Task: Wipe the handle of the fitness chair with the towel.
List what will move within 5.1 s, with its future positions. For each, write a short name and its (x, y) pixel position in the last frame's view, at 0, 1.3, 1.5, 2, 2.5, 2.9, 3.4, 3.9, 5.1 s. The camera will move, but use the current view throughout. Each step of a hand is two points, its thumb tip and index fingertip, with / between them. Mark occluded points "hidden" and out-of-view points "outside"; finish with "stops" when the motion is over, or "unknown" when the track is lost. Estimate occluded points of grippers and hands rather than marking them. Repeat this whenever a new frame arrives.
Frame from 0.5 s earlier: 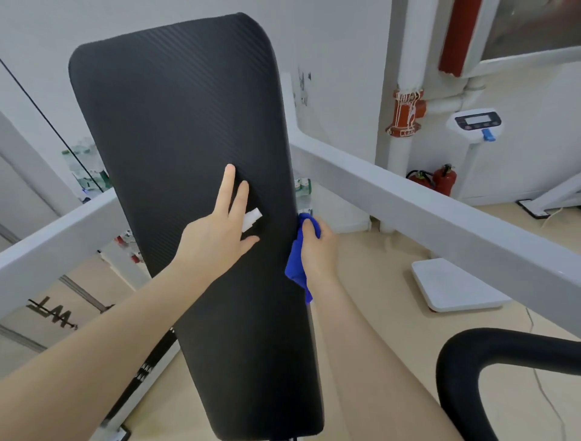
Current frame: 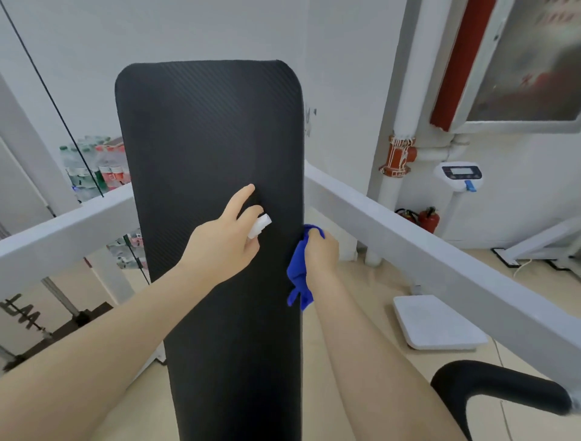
blue towel: (300, 266) (233, 68) (168, 75) (172, 155) (249, 215) (209, 181) (176, 204) (230, 277) outside
small clear spray bottle with white cap: (257, 227) (113, 154) (70, 172) (99, 215) (166, 229) (136, 259) (119, 286) (124, 294) outside
left hand: (246, 242)/(254, 221) (136, 157)/(109, 110) (95, 174)/(66, 131) (121, 215)/(107, 173) (182, 233)/(181, 197) (151, 260)/(134, 225) (133, 284)/(133, 266) (137, 295)/(138, 274) outside
right hand: (310, 235)/(302, 236) (175, 41)/(184, 55) (103, 73)/(114, 66) (159, 193)/(153, 179) (224, 238)/(218, 217) (176, 195)/(178, 176) (146, 221)/(143, 200) (205, 310)/(200, 294) outside/(236, 439)

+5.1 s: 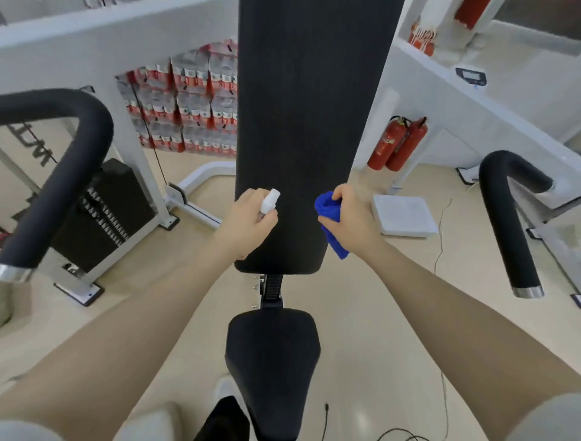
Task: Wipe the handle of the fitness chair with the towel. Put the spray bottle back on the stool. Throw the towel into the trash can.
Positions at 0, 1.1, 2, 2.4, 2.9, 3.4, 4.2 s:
blue towel: (330, 221) outside (165, 426) outside outside outside outside
small clear spray bottle with white cap: (268, 204) outside outside outside stops
left hand: (272, 204)/(273, 200) outside outside/(131, 431) outside outside outside outside
right hand: (323, 215)/(332, 199) outside/(146, 415) (154, 425)/(153, 407) outside outside outside outside

